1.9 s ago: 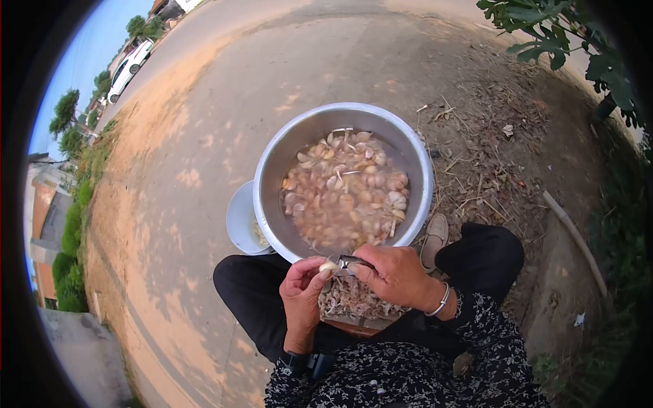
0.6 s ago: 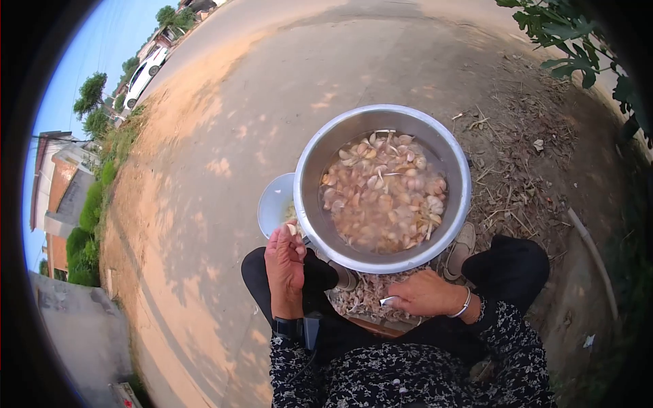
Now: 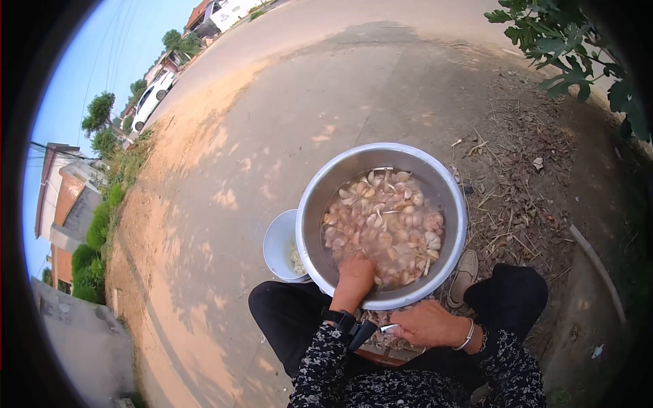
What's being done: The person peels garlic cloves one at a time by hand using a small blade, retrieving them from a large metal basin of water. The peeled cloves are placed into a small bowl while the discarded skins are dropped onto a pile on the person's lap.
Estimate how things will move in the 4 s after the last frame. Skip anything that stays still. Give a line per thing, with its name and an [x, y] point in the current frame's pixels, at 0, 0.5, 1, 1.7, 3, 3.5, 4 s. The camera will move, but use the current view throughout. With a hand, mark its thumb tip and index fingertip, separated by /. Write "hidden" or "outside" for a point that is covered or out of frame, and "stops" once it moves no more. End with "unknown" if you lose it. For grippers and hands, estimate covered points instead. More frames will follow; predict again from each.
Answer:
small metal peeling blade: [389, 328] [395, 297] [391, 272] [412, 256] [394, 285] [392, 289] [397, 291]
garlic clove: hidden [364, 270] [382, 286] [395, 268] [385, 284] [381, 289] [368, 287]
left hand: [369, 270]/[370, 268] [364, 272]/[370, 260] [384, 283]/[385, 279] [382, 268]/[390, 264] [377, 291]/[389, 276] [379, 290]/[387, 282] [357, 281]/[366, 280]
right hand: [394, 331]/[402, 325] [401, 303]/[411, 300] [389, 283]/[391, 286] [405, 266]/[402, 267] [400, 289]/[409, 287] [401, 292]/[398, 293] [404, 295]/[404, 293]

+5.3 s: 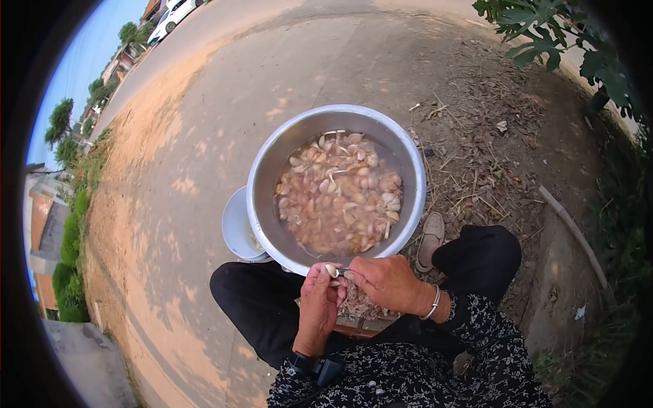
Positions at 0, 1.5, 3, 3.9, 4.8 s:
small metal peeling blade: [344, 271] [342, 257] [391, 175] [363, 240] [363, 244]
garlic clove: hidden hidden hidden [345, 288] [347, 262]
left hand: [327, 265]/[335, 268] [315, 253]/[315, 241] [334, 249]/[328, 239] [346, 284]/[342, 280] [350, 260]/[346, 252]
right hand: [351, 278]/[361, 274] [340, 266]/[346, 265] [380, 185]/[382, 192] [361, 246]/[367, 250] [352, 259]/[354, 258]

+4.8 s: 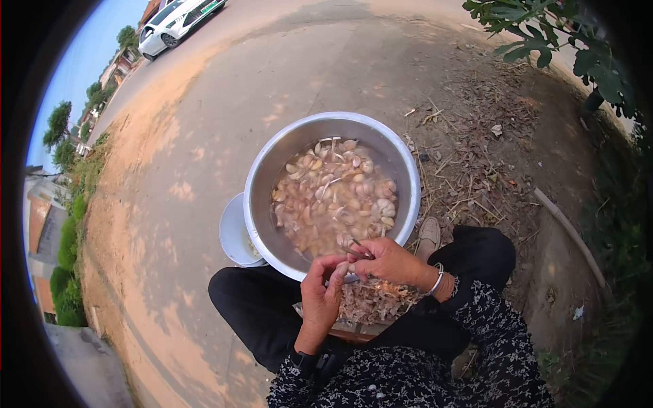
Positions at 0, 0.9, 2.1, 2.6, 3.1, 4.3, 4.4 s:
small metal peeling blade: [358, 250] [345, 275] [345, 273] [347, 279] [341, 268] [347, 278] [353, 278]
garlic clove: [343, 267] [333, 275] [330, 277] [323, 284] [320, 273] [313, 272] [296, 271]
left hand: [346, 266]/[341, 258] [327, 275]/[331, 266] [331, 283]/[333, 260] [336, 293]/[335, 275] [322, 274]/[317, 266] [301, 267]/[319, 269] [282, 264]/[301, 269]
right hand: [347, 265]/[350, 264] [353, 274]/[361, 279] [353, 279]/[364, 273] [356, 282]/[364, 280] [348, 274]/[357, 269] [355, 281]/[361, 282] [360, 280]/[364, 285]

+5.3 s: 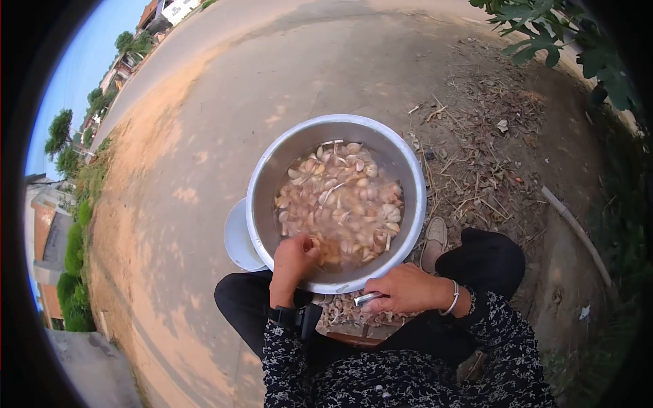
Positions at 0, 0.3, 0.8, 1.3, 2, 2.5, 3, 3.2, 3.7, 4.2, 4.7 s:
small metal peeling blade: [365, 299] [355, 264] [358, 264] [355, 273] [347, 281] [347, 284] [355, 283] [347, 285] [354, 277] [350, 289] [371, 308]
garlic clove: hidden [329, 254] [336, 268] [344, 278] [335, 280] [331, 276] [327, 286] [332, 288] [339, 291] [341, 292] [256, 264]
left hand: [311, 253]/[307, 251] [334, 264]/[335, 251] [338, 274]/[332, 253] [337, 284]/[344, 260] [332, 282]/[329, 268] [327, 275]/[342, 272] [322, 285]/[327, 274] [327, 286]/[333, 276] [330, 288]/[339, 280] [332, 286]/[335, 283] [257, 265]/[254, 256]
right hand: [369, 310]/[374, 300] [359, 271]/[367, 264] [362, 271]/[372, 264] [361, 277]/[368, 270] [355, 284]/[361, 285] [356, 287]/[362, 284] [358, 294]/[369, 286] [355, 293]/[366, 286] [362, 283]/[373, 281] [362, 297]/[371, 290] [370, 321]/[379, 309]

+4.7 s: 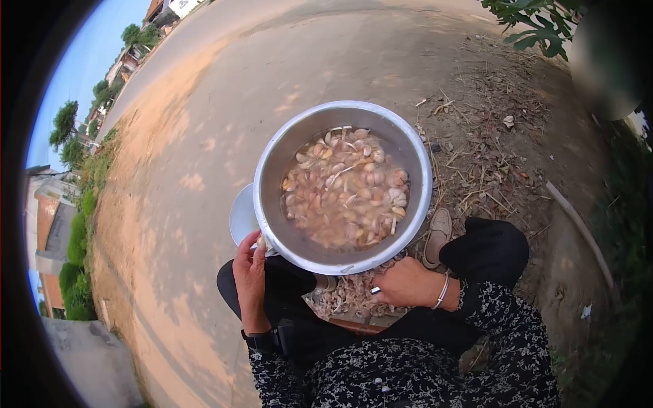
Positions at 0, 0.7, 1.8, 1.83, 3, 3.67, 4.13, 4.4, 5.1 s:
small metal peeling blade: [375, 291] [391, 234] [364, 261] [363, 262] [356, 269] [353, 275] [360, 272] [366, 273] [361, 267]
garlic clove: hidden [355, 231] [350, 264] [349, 266] [343, 273] [346, 273] [334, 269] [335, 272] [347, 277]
left hand: [262, 243]/[260, 234] [354, 232]/[355, 229] [349, 263]/[347, 257] [348, 265]/[347, 259] [337, 269]/[337, 267] [340, 268]/[348, 265] [325, 264]/[336, 263] [336, 272]/[339, 265] [345, 285]/[346, 272]
right hand: [374, 304]/[383, 292] [390, 243]/[403, 240] [373, 262]/[382, 258] [373, 264]/[381, 260] [363, 277]/[372, 269] [362, 280]/[363, 276] [366, 275]/[367, 273] [369, 281]/[375, 277] [373, 276]/[378, 270]

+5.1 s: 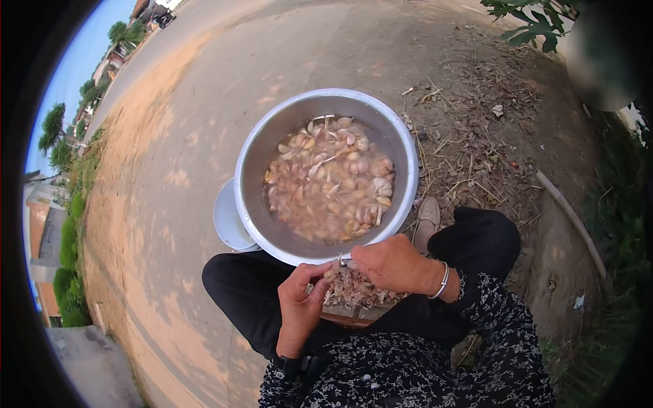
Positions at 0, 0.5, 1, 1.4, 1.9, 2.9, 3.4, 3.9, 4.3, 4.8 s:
small metal peeling blade: [345, 260] [335, 262] [341, 262] [349, 292] [358, 279] [343, 226] [348, 208] [357, 205] [337, 233] [334, 245]
garlic clove: [331, 271] [322, 266] [327, 266] [258, 252] hidden hidden hidden hidden hidden hidden
garlic clove: hidden hidden hidden hidden hidden [333, 239] [332, 230] [320, 225] [324, 233] [323, 248]
left hand: [329, 280]/[329, 266] [323, 269]/[322, 257] [323, 265]/[332, 254] [254, 253]/[262, 236] [333, 223]/[334, 220] [338, 245]/[326, 227] [333, 231]/[331, 220] [312, 223]/[321, 217] [317, 229]/[321, 225] [321, 244]/[322, 249]
right hand: [358, 269]/[363, 263] [346, 272]/[355, 265] [349, 271]/[359, 264] [359, 290]/[362, 292] [363, 288]/[371, 273] [341, 235]/[348, 238] [341, 219]/[340, 224] [360, 215]/[368, 208] [344, 241]/[354, 232] [347, 252]/[355, 248]

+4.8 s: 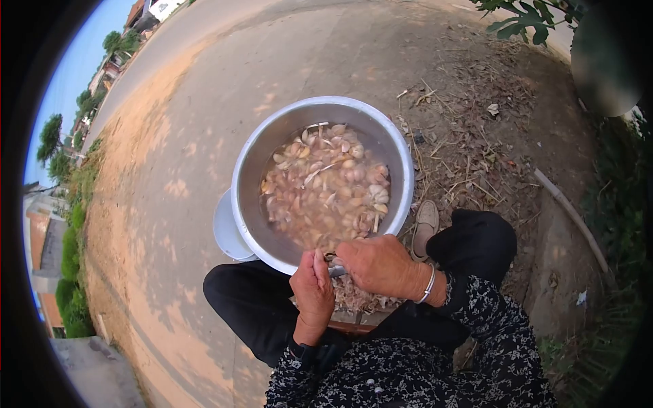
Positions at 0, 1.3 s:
small metal peeling blade: [331, 256] [330, 271]
right hand: [344, 262]/[352, 258] [342, 276]/[344, 272]

